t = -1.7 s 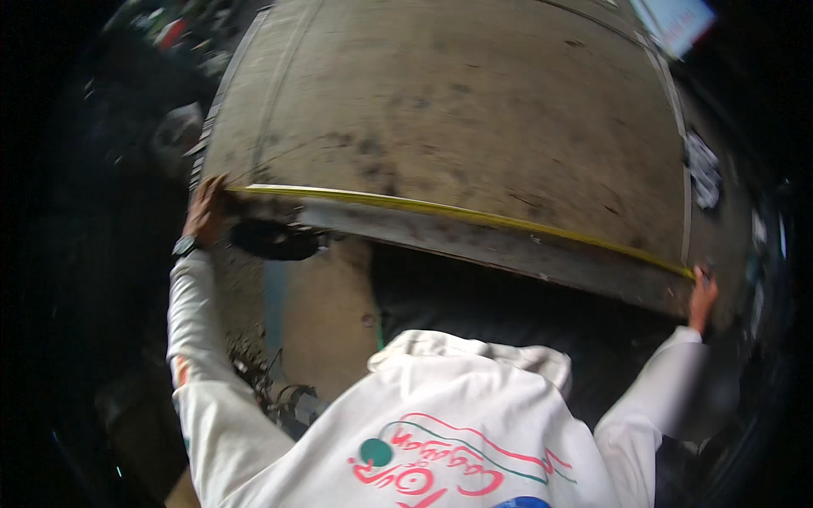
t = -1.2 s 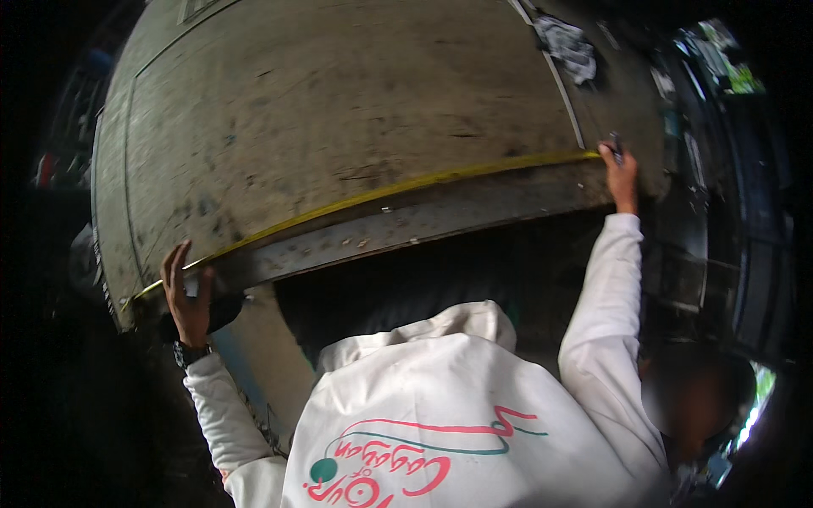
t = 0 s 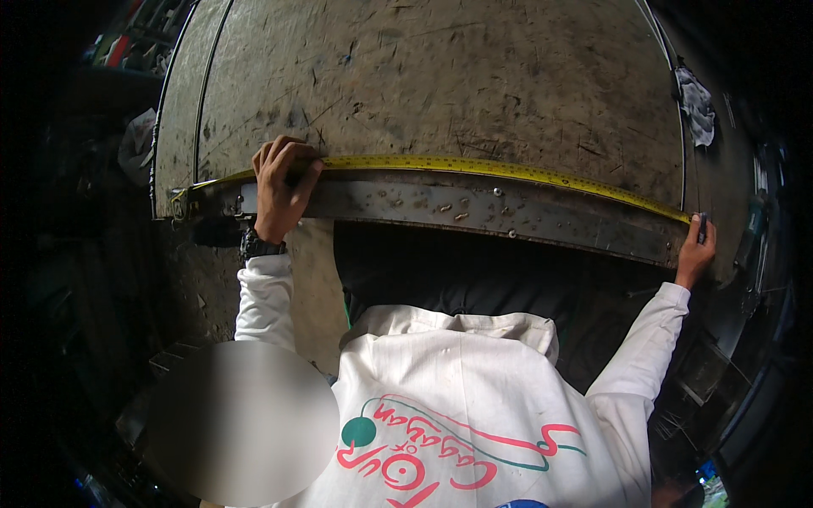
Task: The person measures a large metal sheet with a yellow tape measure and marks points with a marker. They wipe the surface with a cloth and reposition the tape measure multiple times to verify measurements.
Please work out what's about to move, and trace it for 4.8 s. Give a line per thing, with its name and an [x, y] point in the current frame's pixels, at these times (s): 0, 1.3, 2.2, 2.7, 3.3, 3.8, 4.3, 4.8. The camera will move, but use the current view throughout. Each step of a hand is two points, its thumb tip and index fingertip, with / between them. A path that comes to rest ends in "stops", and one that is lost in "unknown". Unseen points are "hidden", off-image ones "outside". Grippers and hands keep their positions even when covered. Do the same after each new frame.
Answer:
yellow tape measure: [426, 164] [444, 164] [436, 164] [488, 166] [545, 172] [541, 176] [437, 166] [441, 163]
marker pen: [703, 227] [703, 227] [702, 225] [707, 229] [685, 212] [686, 202] [705, 222] [709, 224]
left hand: [319, 164]/[313, 155] [344, 161]/[339, 152] [357, 167]/[347, 157] [347, 167]/[337, 156] [317, 168]/[310, 161] [315, 170]/[307, 166] [379, 184]/[370, 159] [480, 243]/[437, 175]
right hand: [696, 216]/[697, 217] [696, 215]/[699, 214] [696, 215]/[698, 214] [700, 215]/[703, 216] [678, 203]/[680, 201] [676, 201]/[680, 197] [693, 215]/[694, 216] [696, 216]/[699, 216]

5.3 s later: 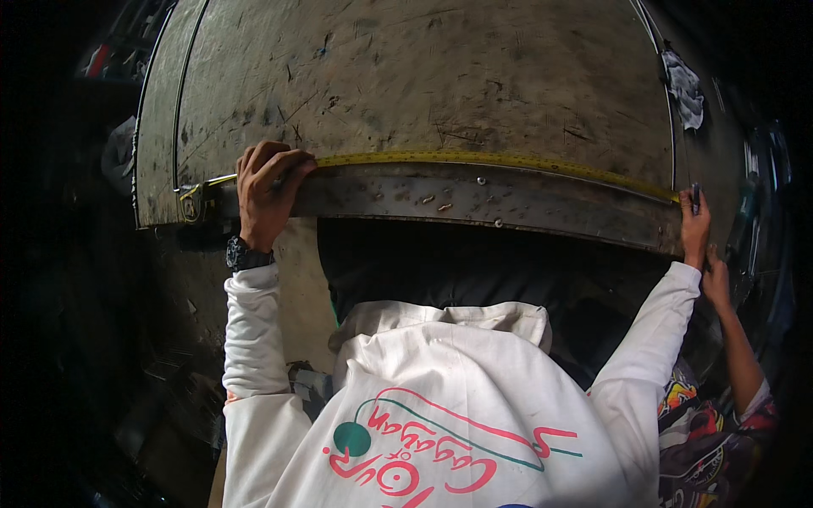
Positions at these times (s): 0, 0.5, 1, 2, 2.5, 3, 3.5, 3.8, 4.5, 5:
yellow tape measure: [426, 157] [434, 155] [436, 153] [534, 160] [535, 165] [531, 159] [532, 165] [532, 165] [480, 159] [476, 164]
marker pen: [695, 198] [695, 200] [695, 200] [679, 195] [686, 193] [684, 195] [681, 193] [683, 196] [669, 222] [693, 209]
left hand: [310, 168]/[306, 153] [315, 163]/[311, 154] [315, 161]/[310, 151] [273, 168]/[269, 158] [271, 169]/[269, 159] [271, 168]/[270, 159] [273, 163]/[268, 156] [280, 164]/[275, 156] [278, 165]/[274, 157] [286, 166]/[281, 157]
right hand: [682, 189]/[684, 191] [680, 190]/[683, 191] [679, 192]/[682, 188] [671, 186]/[672, 188] [676, 186]/[676, 195] [674, 187]/[673, 189] [675, 186]/[677, 188] [673, 186]/[675, 188] [664, 213]/[663, 201] [683, 208]/[680, 202]

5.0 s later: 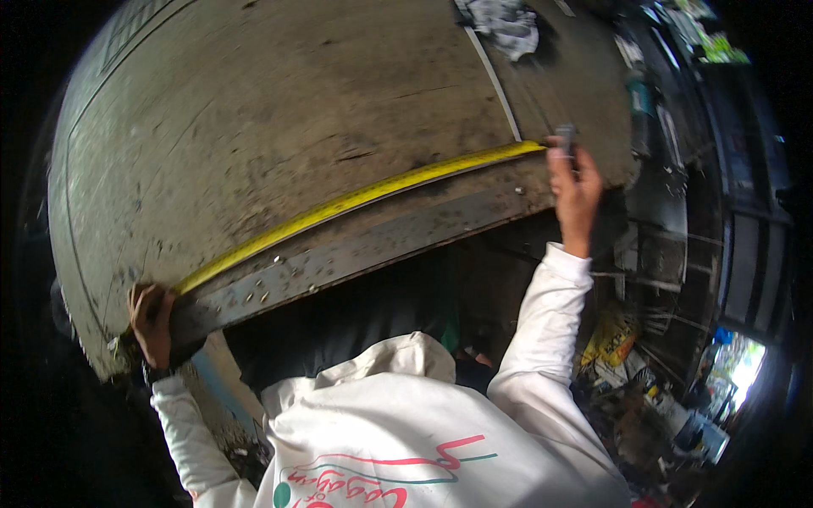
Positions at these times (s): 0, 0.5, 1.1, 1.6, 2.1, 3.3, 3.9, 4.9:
yellow tape measure: [324, 213] [294, 228] [310, 216] [304, 220] [264, 240] [273, 234] [310, 215] [278, 229]
marker pen: [568, 144] [597, 156] [591, 161] [590, 156] [599, 156] stops
left hand: [168, 296]/[160, 291] [176, 291]/[167, 287] [173, 290]/[165, 288] [174, 293]/[166, 288] [184, 289]/[173, 282] [179, 288]/[169, 282] stops
right hand: [554, 149]/[551, 143] [609, 151]/[594, 138] [606, 152]/[592, 144] [604, 147]/[590, 143] [608, 147]/[596, 140] stops

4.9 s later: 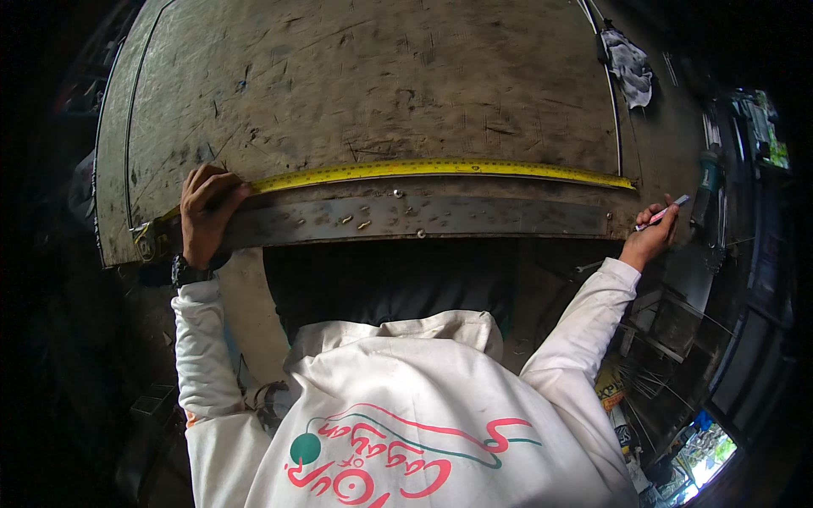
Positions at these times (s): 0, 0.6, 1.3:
yellow tape measure: [379, 169] [371, 172] [359, 169]

